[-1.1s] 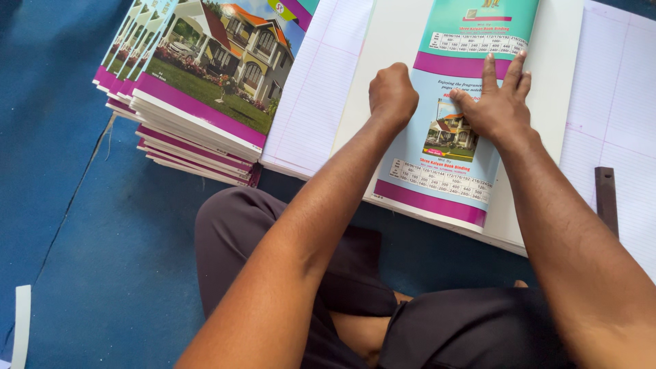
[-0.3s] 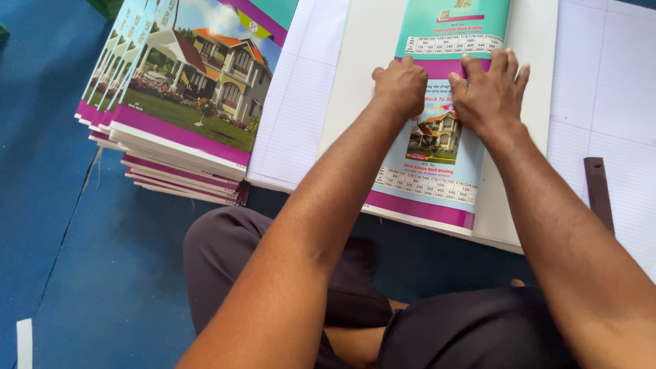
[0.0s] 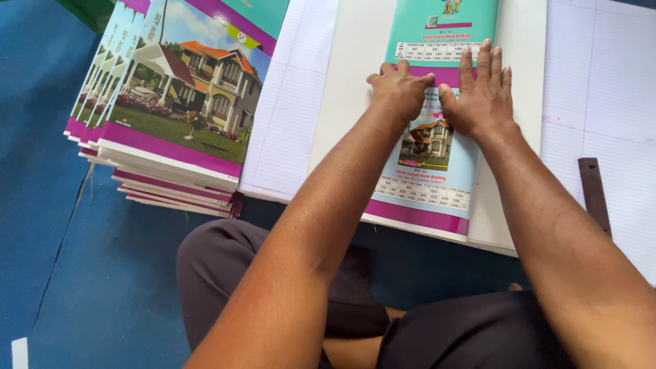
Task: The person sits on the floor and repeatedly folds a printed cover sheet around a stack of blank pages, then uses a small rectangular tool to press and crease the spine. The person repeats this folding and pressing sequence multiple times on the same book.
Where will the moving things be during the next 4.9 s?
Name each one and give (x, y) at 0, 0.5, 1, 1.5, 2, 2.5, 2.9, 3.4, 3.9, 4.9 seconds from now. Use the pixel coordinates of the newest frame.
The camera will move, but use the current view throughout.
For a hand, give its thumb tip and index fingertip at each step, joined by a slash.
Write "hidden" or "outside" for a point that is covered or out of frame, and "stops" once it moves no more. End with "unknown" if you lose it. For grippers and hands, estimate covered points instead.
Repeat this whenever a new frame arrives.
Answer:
dark brown rectangular creasing tool: (594, 199) (594, 199) (594, 199) (594, 199) (594, 199) (594, 199) (593, 199) (545, 112) (494, 127) (494, 58)
left hand: (418, 98)/(434, 77) (419, 104)/(426, 85) (408, 104)/(424, 87) (401, 110)/(423, 85) (420, 102)/(429, 82) (415, 107)/(429, 83) (417, 105)/(427, 81) (420, 101)/(425, 82) (421, 101)/(429, 81) (422, 107)/(432, 82)
right hand: (440, 86)/(469, 46) (437, 94)/(464, 57) (433, 94)/(457, 63) (433, 98)/(457, 61) (444, 94)/(459, 63) (562, 138)/(576, 134) (574, 194)/(593, 194) (522, 120)/(515, 96) (494, 138)/(461, 128) (479, 75)/(473, 74)

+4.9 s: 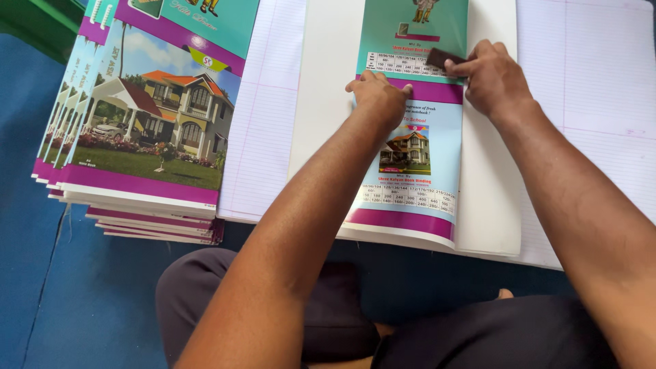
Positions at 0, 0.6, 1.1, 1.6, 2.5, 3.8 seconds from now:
dark brown rectangular creasing tool: (461, 67) (458, 30) (464, 8) outside (462, 38) (452, 160)
left hand: (400, 115)/(409, 87) (395, 120)/(408, 89) (397, 125)/(408, 90) (399, 127)/(409, 91) (385, 104)/(396, 90) (370, 116)/(381, 83)
right hand: (455, 77)/(449, 77) (451, 37)/(450, 35) unknown

